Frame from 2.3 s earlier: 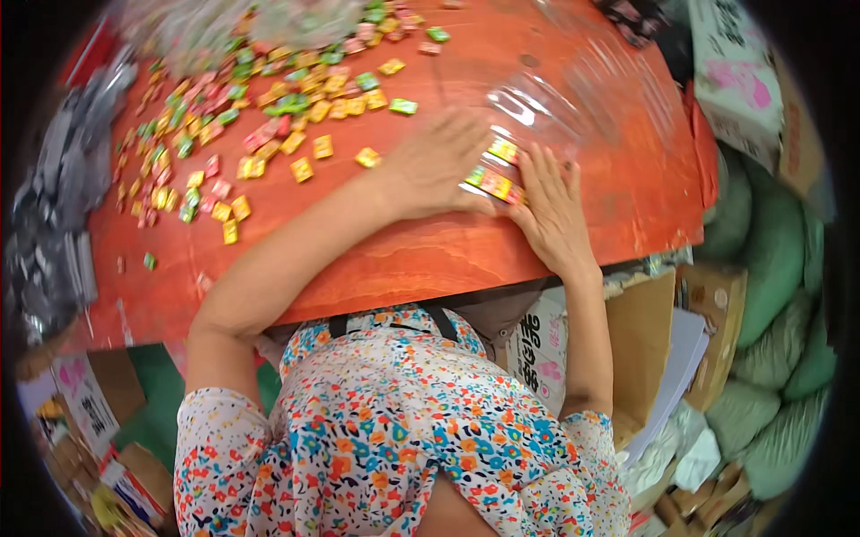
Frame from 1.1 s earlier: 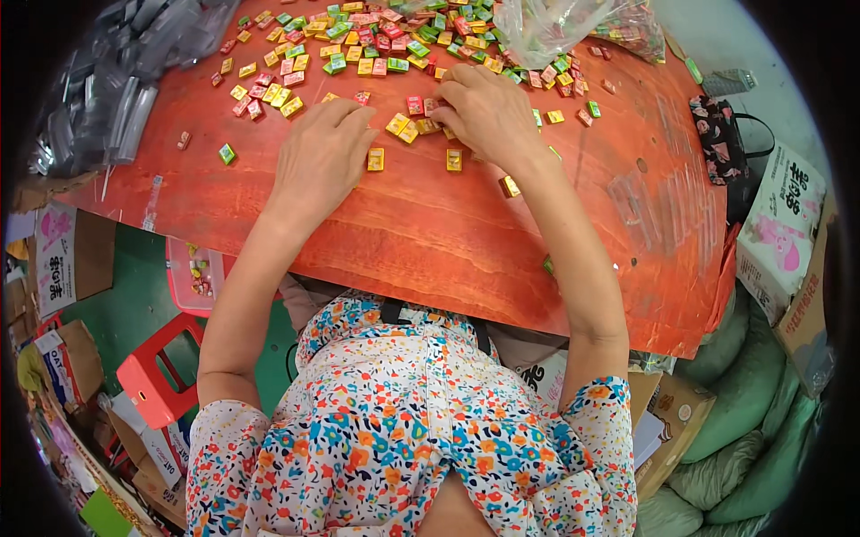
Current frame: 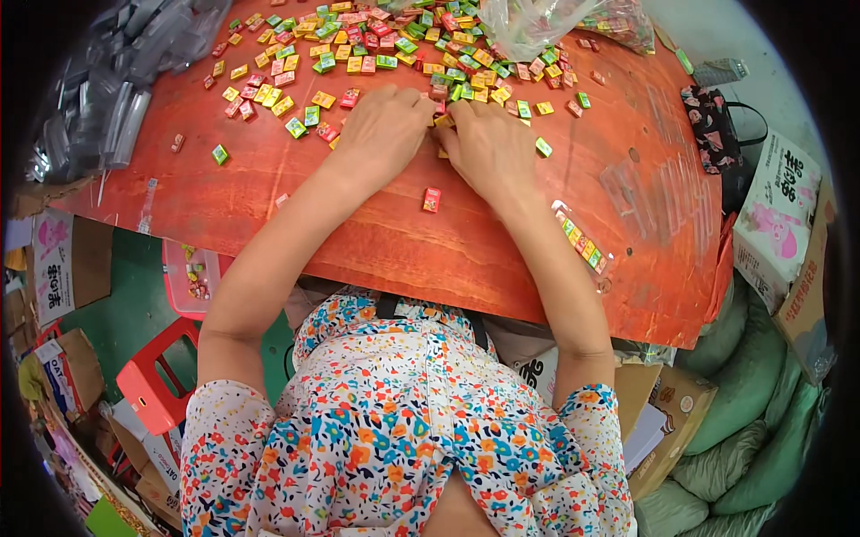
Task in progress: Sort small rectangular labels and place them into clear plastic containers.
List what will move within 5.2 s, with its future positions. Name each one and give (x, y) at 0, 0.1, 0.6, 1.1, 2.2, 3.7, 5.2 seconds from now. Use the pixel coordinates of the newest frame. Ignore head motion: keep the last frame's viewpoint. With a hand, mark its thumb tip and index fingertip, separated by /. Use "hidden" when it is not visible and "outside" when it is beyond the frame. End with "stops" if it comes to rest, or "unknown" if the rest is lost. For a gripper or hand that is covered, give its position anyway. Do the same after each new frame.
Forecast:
red rectangular label: (431, 200) (431, 200) (431, 200) (431, 200) (431, 200) (431, 200) (472, 204)
yellow rectangular label: hidden hidden (416, 193) (418, 195) (418, 195) (418, 195) (457, 195)
yellow rectangular label: hidden hidden (458, 202) (458, 203) (458, 203) (458, 203) (488, 209)
green rectangular label: hidden hidden hidden hidden (391, 194) (396, 202) (427, 189)
left hand: (421, 121)/(421, 105) (421, 123)/(421, 110) (425, 202)/(410, 165) (446, 70)/(444, 66) (403, 209)/(393, 181) (511, 71)/(513, 66) (451, 207)/(456, 181)
right hand: (445, 128)/(458, 117) (450, 122)/(458, 110) (469, 193)/(469, 162) (468, 89)/(469, 80) (466, 220)/(465, 187) (532, 71)/(530, 54) (485, 222)/(493, 195)

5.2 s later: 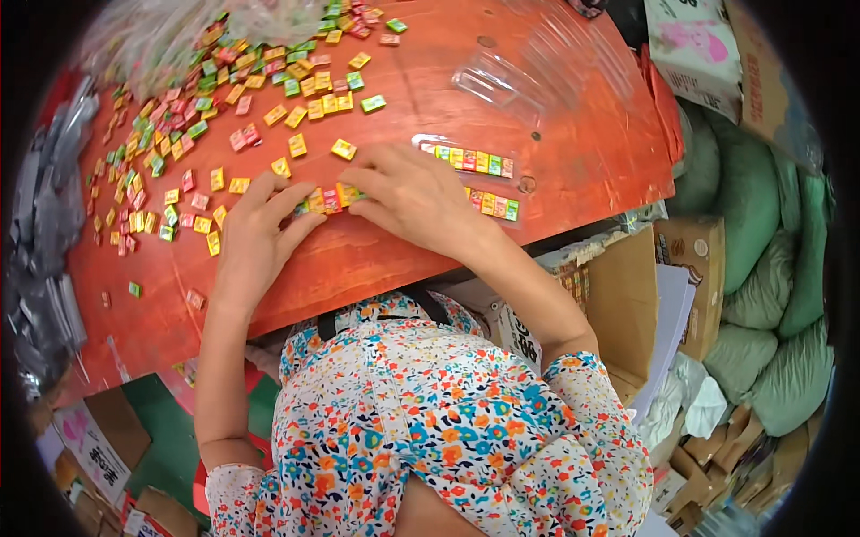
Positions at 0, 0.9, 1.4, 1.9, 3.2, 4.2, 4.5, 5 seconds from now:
clear plastic tray: (497, 86) (497, 86) (485, 96) (455, 131) hidden hidden hidden hidden
clear plastic tray: hidden (544, 74) (544, 74) (498, 73) (438, 100) stops
red rectangular label: (331, 200) (495, 97) hidden hidden hidden hidden hidden hidden
yellow rectangular label: (316, 200) (482, 92) (476, 97) hidden hidden hidden hidden hidden
yellow rectangular label: (345, 195) (505, 103) hidden hidden hidden hidden hidden hidden
green rectangular label: (302, 207) (465, 89) (460, 93) hidden hidden hidden hidden hidden
green rectangular label: (357, 193) (507, 110) hidden hidden hidden hidden hidden hidden
pink rectangular label: hidden hidden hidden hidden (225, 152) (225, 152) (234, 153) (251, 144)
red rectangular label: hidden hidden hidden hidden (276, 134) (257, 142) stops
yellow rectangular label: hidden hidden hidden hidden (224, 179) (226, 157) (228, 159) (233, 155)
yellow rectangular label: hidden hidden hidden hidden hidden (284, 113) (270, 130) (268, 133)
left hand: (317, 215)/(308, 188) (458, 119)/(470, 69) (466, 142)/(461, 74) (485, 217)/(470, 143) (217, 180)/(215, 169) (229, 170)/(213, 142) (231, 169)/(224, 154) (236, 165)/(228, 160)
right hand: (358, 205)/(347, 177) (505, 118)/(513, 94) (480, 140)/(484, 98) (500, 92)/(501, 66) (279, 134)/(261, 118) (293, 115)/(283, 91) (278, 120)/(264, 116) (276, 139)/(261, 119)

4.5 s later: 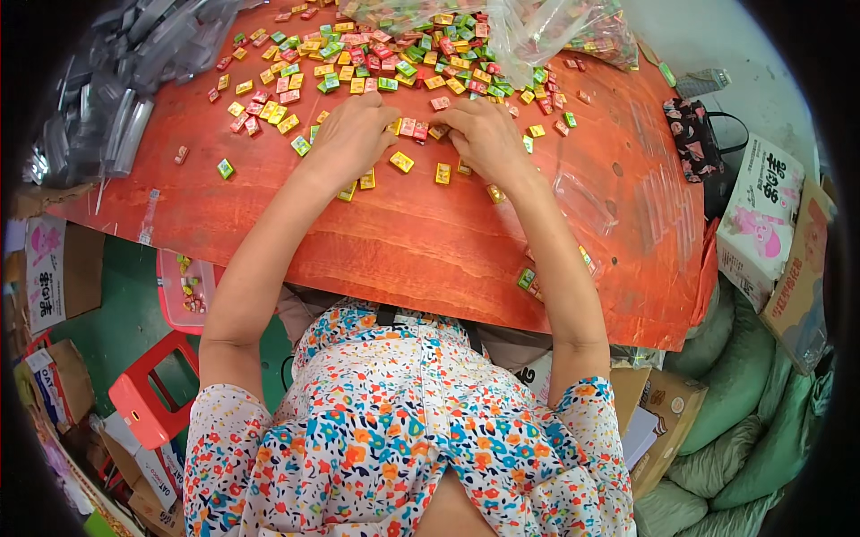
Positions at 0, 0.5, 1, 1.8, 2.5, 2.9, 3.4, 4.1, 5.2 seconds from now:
pink rectangular label: (407, 128) (413, 128) (413, 128) (413, 128) (413, 128) (413, 128) (413, 128) (413, 128) (533, 171)
red rectangular label: (421, 130) (421, 130) (421, 130) (421, 130) (421, 130) (421, 130) (421, 130) (421, 130) (544, 177)
yellow rectangular label: (438, 130) (437, 132) (442, 131) (442, 131) (442, 131) (442, 131) (442, 131) (442, 131) (551, 180)
green rectangular label: hidden hidden hidden hidden (459, 133) (458, 134) (456, 135) (456, 135) (563, 184)
left hand: (389, 136)/(391, 119) (394, 136)/(390, 126) (377, 85)/(381, 78) (390, 140)/(377, 120) (404, 147)/(407, 117) (415, 140)/(406, 120) (440, 141)/(438, 110) (399, 138)/(399, 101) (530, 172)/(528, 158)
right hand: (449, 127)/(440, 115) (440, 141)/(438, 116) (430, 81)/(436, 68) (455, 109)/(465, 104) (448, 146)/(446, 118) (436, 143)/(432, 117) (465, 169)/(470, 145) (477, 143)/(478, 123) (558, 191)/(563, 170)

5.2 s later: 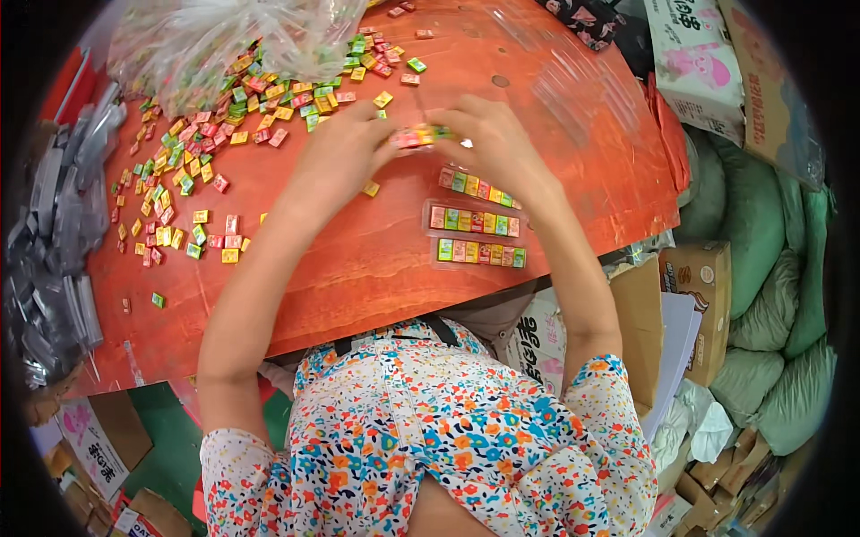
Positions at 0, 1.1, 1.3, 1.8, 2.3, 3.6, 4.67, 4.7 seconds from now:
clear plastic tray: (481, 252) (481, 252) (481, 252) (481, 252) (481, 252) (476, 185) (463, 129) (472, 131)
clear plastic tray: (474, 222) (474, 222) (474, 222) (474, 222) (474, 222) (471, 193) (465, 139) (475, 142)
clear plastic tray: (481, 189) (481, 189) (481, 189) (481, 189) (481, 189) (474, 200) (469, 147) (479, 149)
clear plastic tray: hidden (462, 131) (463, 130) (468, 131) (467, 134) (467, 134) (466, 150) (476, 152)
left hand: (395, 143)/(388, 130) (427, 154)/(428, 115) (421, 140)/(425, 130) (424, 145)/(428, 122) (414, 220)/(391, 214) (442, 178)/(416, 156) (436, 107)/(425, 108) (444, 109)/(434, 110)
right hand: (438, 143)/(430, 119) (465, 163)/(465, 121) (453, 158)/(455, 109) (445, 166)/(442, 119) (531, 226)/(543, 208) (512, 195)/(528, 181) (502, 140)/(497, 145) (511, 145)/(505, 147)

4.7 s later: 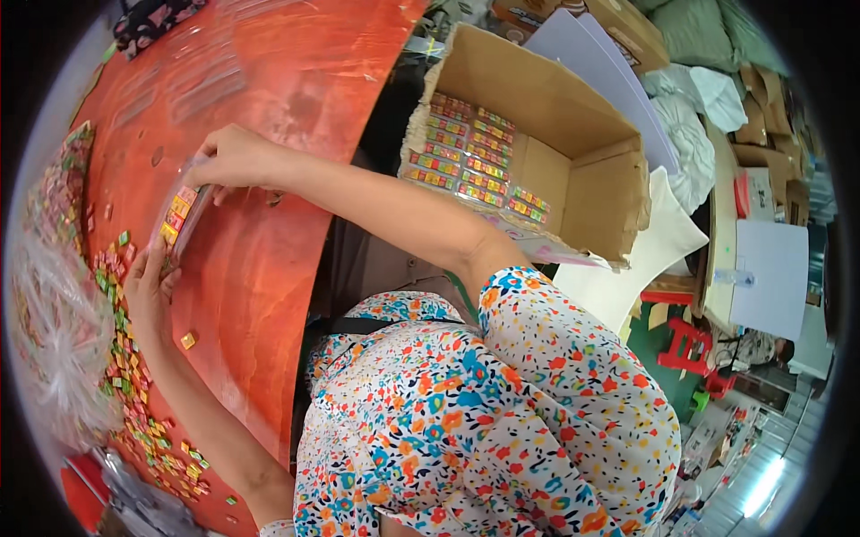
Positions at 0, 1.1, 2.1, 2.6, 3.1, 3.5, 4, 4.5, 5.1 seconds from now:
clear plastic tray: (180, 212) (522, 179) (512, 179) (512, 179) hidden hidden hidden hidden hidden
clear plastic tray: (187, 216) (518, 190) hidden hidden hidden hidden hidden hidden hidden
clear plastic tray: (191, 219) (518, 193) hidden hidden hidden hidden hidden hidden hidden
clear plastic tray: (195, 220) (517, 195) hidden hidden hidden hidden hidden hidden hidden
bunch of empty clear plastic trays: (208, 82) (208, 82) (208, 82) (208, 82) (208, 82) (208, 82) (208, 82) (210, 68) (194, 147)
left hand: (154, 237)/(159, 236) (292, 206)/(273, 153) unknown
right hand: (190, 190)/(204, 180) (533, 185)/(533, 187) (551, 201)/(543, 216) (530, 182)/(518, 191) (499, 55)/(489, 44) (215, 227)/(194, 222) (168, 340)/(153, 325) (183, 82)/(188, 46) (196, 167)/(182, 132)

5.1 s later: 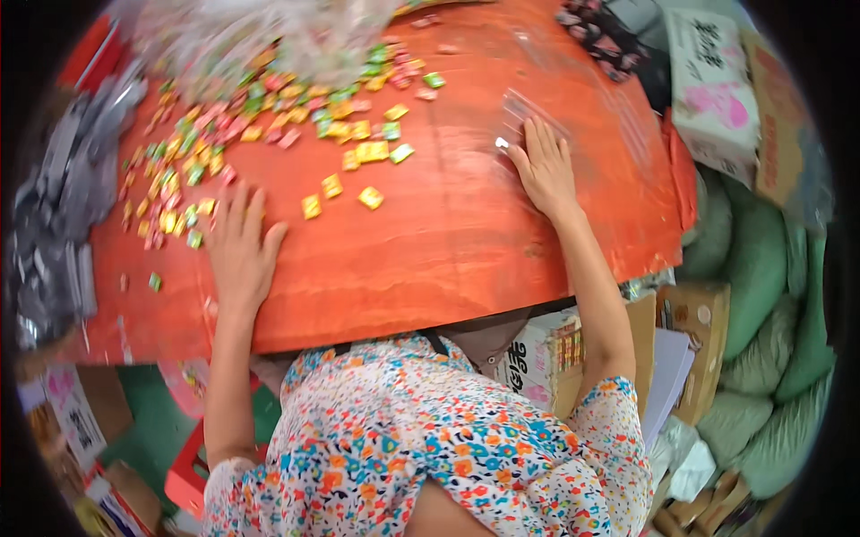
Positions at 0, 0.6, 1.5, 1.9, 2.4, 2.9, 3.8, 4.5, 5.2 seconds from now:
bunch of empty clear plastic trays: (532, 145) (469, 185) stops
yellow rectangular label: hidden hidden hidden hidden (309, 245) (336, 265) hidden (338, 265) (338, 265)
yellow rectangular label: hidden hidden hidden hidden hidden hidden hidden (293, 225) (352, 260)
red rectangular label: hidden hidden hidden hidden (270, 240) (270, 240) (270, 240) (280, 232) (287, 296)
left hand: (275, 225)/(256, 191) (292, 224)/(267, 189) (279, 230)/(215, 192) (269, 247)/(223, 208) (280, 279)/(267, 266) (322, 291)/(311, 267) (272, 275)/(270, 252) (282, 238)/(263, 230) (288, 299)/(277, 285)
right hand: (510, 148)/(530, 120) (371, 155)/(371, 114) (262, 217)/(237, 181) (332, 197)/(313, 159) (316, 253)/(302, 238) (349, 252)/(348, 229) (318, 293)/(301, 271) (301, 227)/(289, 208) (357, 258)/(353, 223)

